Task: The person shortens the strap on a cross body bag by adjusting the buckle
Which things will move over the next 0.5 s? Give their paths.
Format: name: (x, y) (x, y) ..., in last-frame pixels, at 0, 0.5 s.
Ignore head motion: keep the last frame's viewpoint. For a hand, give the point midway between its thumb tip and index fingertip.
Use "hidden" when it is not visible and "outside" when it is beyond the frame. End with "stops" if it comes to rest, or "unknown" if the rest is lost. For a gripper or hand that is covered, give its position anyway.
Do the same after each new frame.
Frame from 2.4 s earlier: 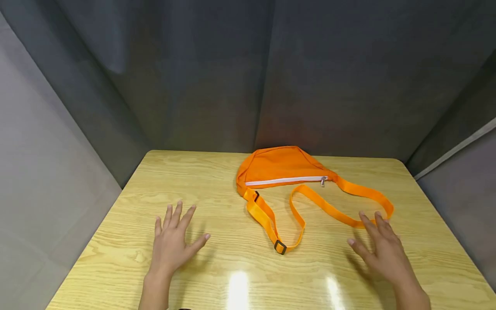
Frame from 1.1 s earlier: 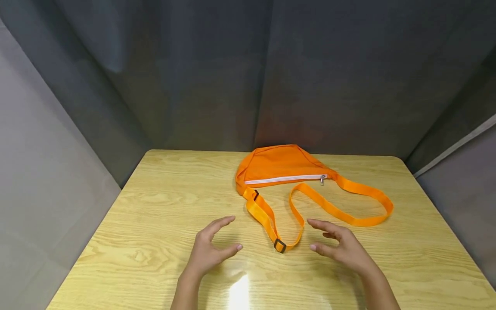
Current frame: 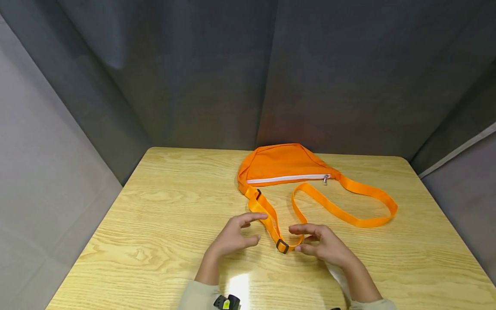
left hand: (271, 225) (283, 230)

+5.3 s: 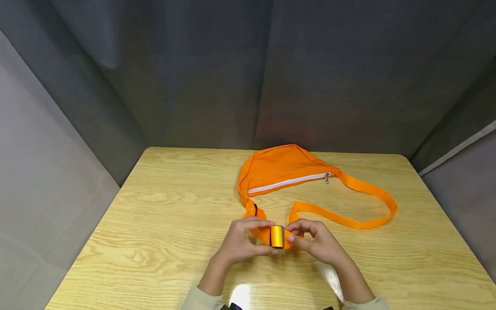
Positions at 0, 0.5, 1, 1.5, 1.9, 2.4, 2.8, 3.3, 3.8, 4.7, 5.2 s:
left hand: (282, 237) (279, 232) (282, 233) (279, 231) (278, 231) (280, 230) (279, 229) (279, 231) (275, 227) (275, 228) (259, 230)

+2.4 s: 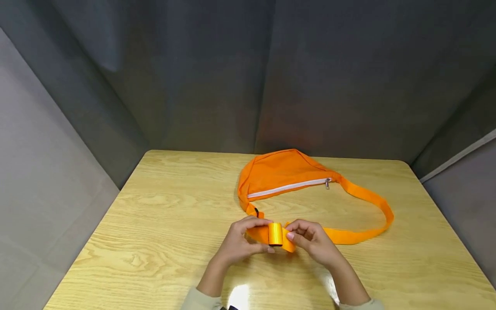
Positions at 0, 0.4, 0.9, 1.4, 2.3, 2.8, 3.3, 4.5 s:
left hand: (279, 235) (279, 233) (279, 236) (274, 232) (275, 233) (258, 235) (273, 236) (276, 240)
right hand: (292, 232) (291, 229) (284, 235) stops

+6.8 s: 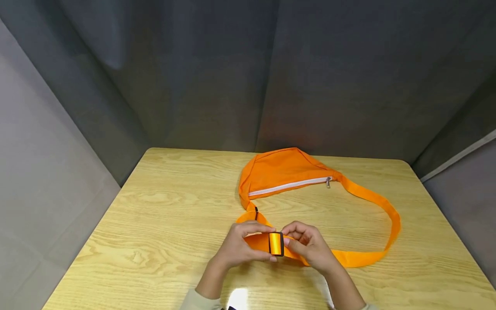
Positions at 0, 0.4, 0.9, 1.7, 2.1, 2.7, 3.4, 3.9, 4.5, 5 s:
left hand: (281, 243) (277, 239) (280, 241) (278, 236) (280, 238) (280, 238) (271, 234) (273, 236) (265, 236) (272, 237)
right hand: (289, 236) (299, 235) (300, 236) (300, 236) (292, 235) (285, 240) (287, 240) (286, 241) stops

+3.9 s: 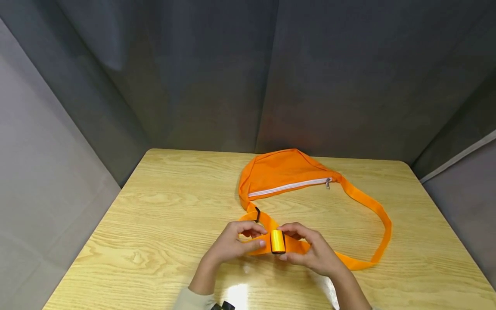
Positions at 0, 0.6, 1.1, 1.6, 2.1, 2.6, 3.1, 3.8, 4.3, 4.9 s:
left hand: (272, 237) (264, 236) (271, 238) (260, 237) (270, 238) (267, 238) (274, 243) (272, 244) (270, 248) (263, 273)
right hand: (286, 242) (286, 242) (283, 244) (287, 241) (282, 244) (282, 245) (284, 243) (285, 256) (287, 270) (289, 273)

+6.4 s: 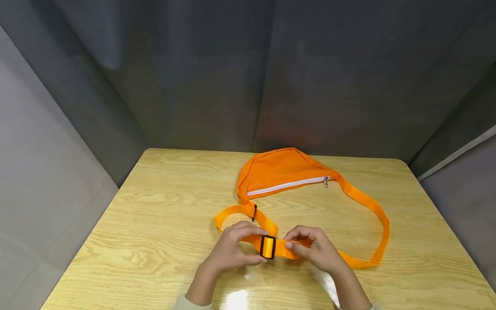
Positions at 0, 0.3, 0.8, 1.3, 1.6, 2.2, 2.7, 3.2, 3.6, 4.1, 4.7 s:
left hand: (273, 246) (273, 246) (277, 249) (279, 250) (275, 244) (280, 243) (282, 244) (281, 243) (281, 245) (271, 240) (263, 240)

